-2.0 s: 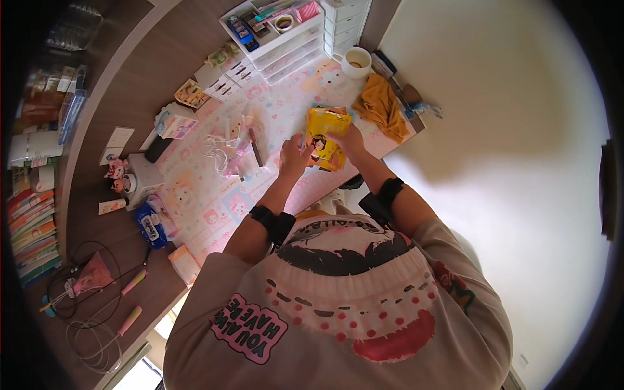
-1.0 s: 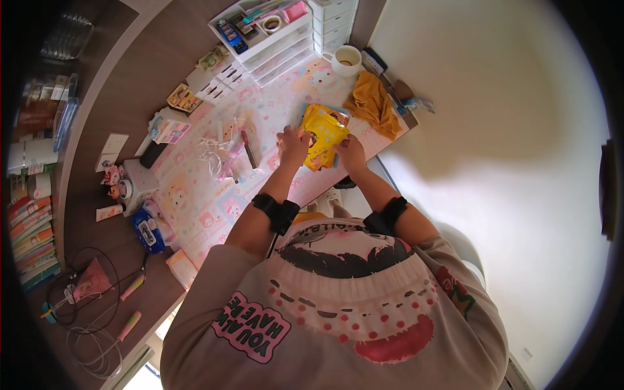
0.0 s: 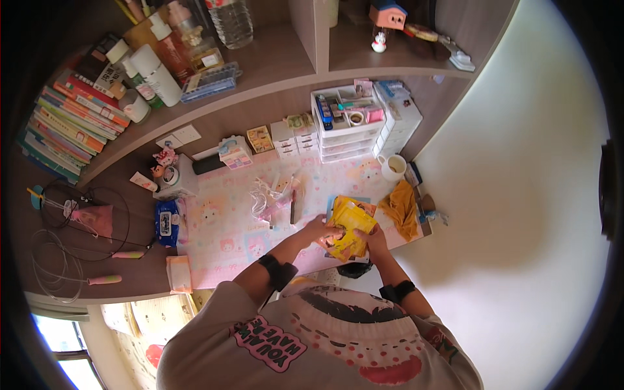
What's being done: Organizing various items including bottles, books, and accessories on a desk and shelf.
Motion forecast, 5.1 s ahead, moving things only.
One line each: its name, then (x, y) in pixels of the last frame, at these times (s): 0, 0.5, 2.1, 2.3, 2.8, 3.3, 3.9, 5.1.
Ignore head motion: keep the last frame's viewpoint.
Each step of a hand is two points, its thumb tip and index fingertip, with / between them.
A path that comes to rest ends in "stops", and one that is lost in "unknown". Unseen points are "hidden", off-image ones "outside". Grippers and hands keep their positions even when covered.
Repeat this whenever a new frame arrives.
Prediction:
stack of yellow and blue packets: (349, 227) (342, 215) outside outside outside outside (256, 16) hidden
left hand: (342, 231)/(333, 225) (334, 215)/(329, 194) (267, 20)/outside (270, 15)/(269, 2) (291, 12)/outside (287, 26)/outside (271, 31)/(273, 25) (274, 216)/(271, 205)
right hand: (354, 231)/(360, 219) (348, 213)/(354, 187) (271, 27)/outside (270, 28)/(298, 2) (269, 30)/(288, 15) (284, 59)/(289, 36) (285, 55)/(284, 49) (346, 229)/(342, 228)

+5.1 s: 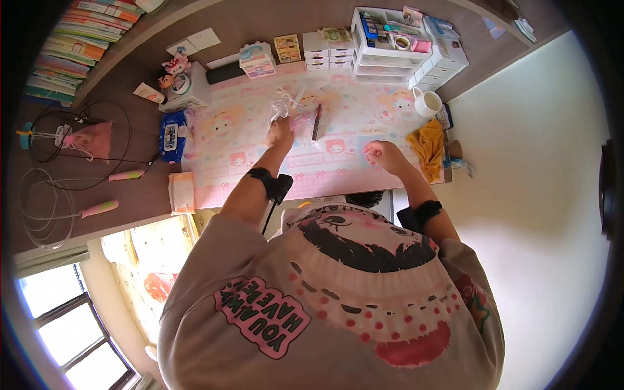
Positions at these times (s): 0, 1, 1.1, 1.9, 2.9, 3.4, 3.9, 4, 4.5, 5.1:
pink translucent bottle: (300, 119) (294, 110) (293, 109) (294, 96) (292, 90) (323, 14) outside outside outside outside
left hand: (292, 131)/(290, 119) (285, 112)/(282, 100) (284, 110)/(281, 97) (261, 93)/(268, 73) (297, 94)/(293, 68) (325, 48)/(309, 11) (269, 70)/(260, 48) (264, 81)/(255, 59) (257, 96)/(252, 79) (262, 102)/(263, 90)
right hand: (371, 155)/(366, 153) (314, 130)/(308, 111) (315, 130)/(308, 108) (330, 117)/(326, 84) (316, 119)/(307, 100) (326, 57)/(322, 37) outside outside outside outside

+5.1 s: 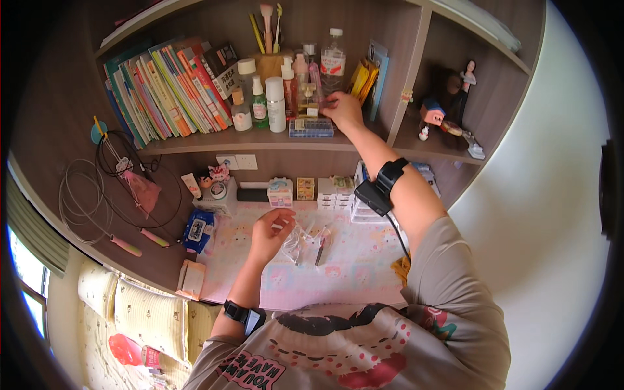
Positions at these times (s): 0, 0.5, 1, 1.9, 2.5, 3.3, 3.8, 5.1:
dark lip gloss tube: (320, 253) (320, 253) (320, 253) (320, 253) (326, 253) (360, 149) (364, 125) hidden
coiled white cable: (293, 245) (293, 245) (293, 245) (294, 246) (268, 260) (273, 243) (266, 243) (284, 231)
left hand: (291, 225)/(292, 216) (287, 233)/(289, 225) (281, 237)/(281, 230) (289, 257)/(288, 247) (264, 271)/(258, 263) (276, 248)/(271, 240) (272, 248)/(267, 239) (295, 239)/(295, 204)
right hand: (321, 112)/(327, 102) (330, 109)/(330, 100) (337, 173)/(331, 173) (339, 280)/(336, 273) (320, 267)/(323, 263) (379, 179)/(375, 173) (368, 145)/(367, 131) (302, 234)/(302, 223)

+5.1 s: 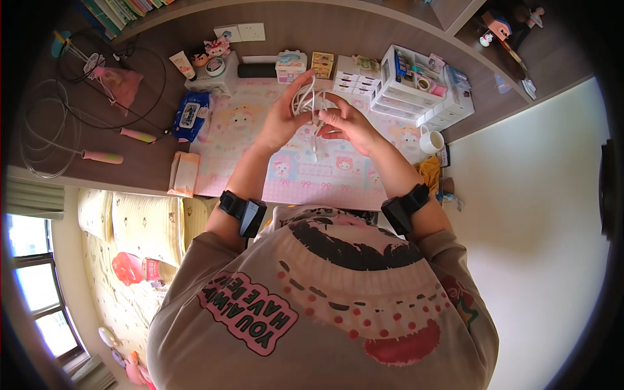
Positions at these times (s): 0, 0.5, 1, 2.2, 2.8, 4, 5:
coiled white cable: (308, 103) (321, 108) (314, 113) (437, 6) outside outside outside
white eyelash curler: (308, 109) (308, 109) (308, 109) (308, 109) (308, 109) (308, 109) (294, 108)
white tube-shaped tool with cord: (323, 114) (323, 114) (323, 114) (323, 114) (323, 114) (324, 124) (308, 117)
left hand: (311, 120)/(315, 76) (320, 100)/(328, 84) (307, 102)/(316, 96) (274, 116)/(281, 110) (261, 118)/(267, 115) (238, 151)/(242, 150) (243, 149)/(247, 148)
right hand: (321, 114)/(319, 101) (339, 124)/(343, 92) (340, 134)/(326, 123) (438, 3)/(439, 6) outside (326, 117)/(342, 116) (297, 117)/(302, 116)

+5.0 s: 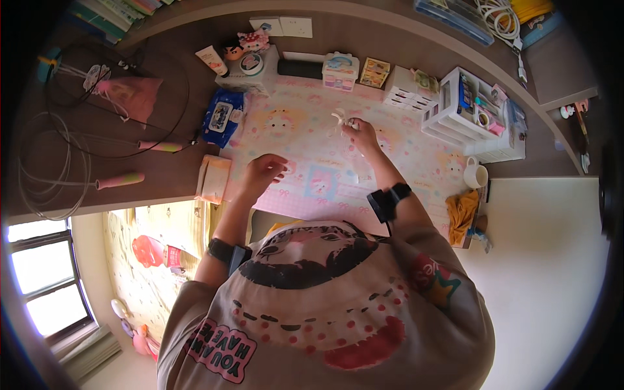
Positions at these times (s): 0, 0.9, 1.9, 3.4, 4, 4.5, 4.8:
white eyelash curler: (341, 120) (334, 151) (330, 148) (409, 160) (383, 140) hidden (561, 59)
white tube-shaped tool with cord: (354, 126) (361, 155) (372, 161) (416, 160) (432, 153) hidden (570, 56)
left hand: (282, 165)/(286, 162) (331, 170)/(336, 131) (339, 162)/(336, 110) (392, 173)/(396, 124) (394, 130)/(387, 101) (369, 132)/(377, 128) (365, 138)/(371, 136)
right hand: (343, 128)/(347, 127) (341, 145)/(330, 133) (355, 143)/(348, 137) (395, 153)/(399, 143) (406, 147)/(413, 140) (573, 71)/(576, 75) (552, 47)/(562, 56)

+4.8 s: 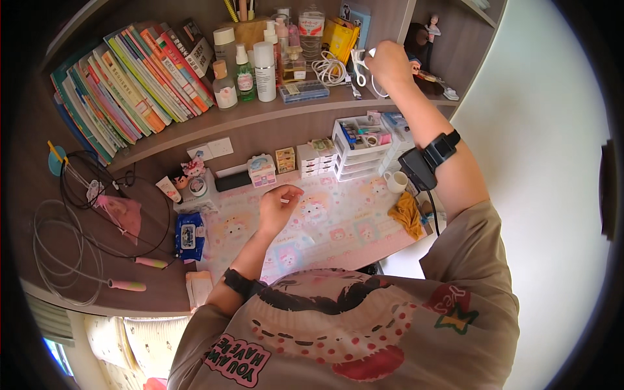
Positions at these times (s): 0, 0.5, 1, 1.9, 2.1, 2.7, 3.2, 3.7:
white eyelash curler: (360, 66) (356, 78) (360, 78) (341, 84) stops
white tube-shaped tool with cord: (373, 54) (366, 56) (377, 58) (337, 46) (337, 56) (337, 83) stops
left hand: (296, 198)/(299, 194) (288, 204)/(290, 200) (290, 207)/(293, 203) (288, 210)/(290, 208) (273, 217)/(274, 214) (263, 226)/(266, 224) stops
right hand: (367, 59)/(377, 56) (372, 58)/(371, 59) (367, 58)/(373, 55) (327, 49)/(335, 39) (321, 53)/(334, 29) (319, 51)/(326, 43) (329, 59)/(324, 46) (393, 111)/(389, 97)

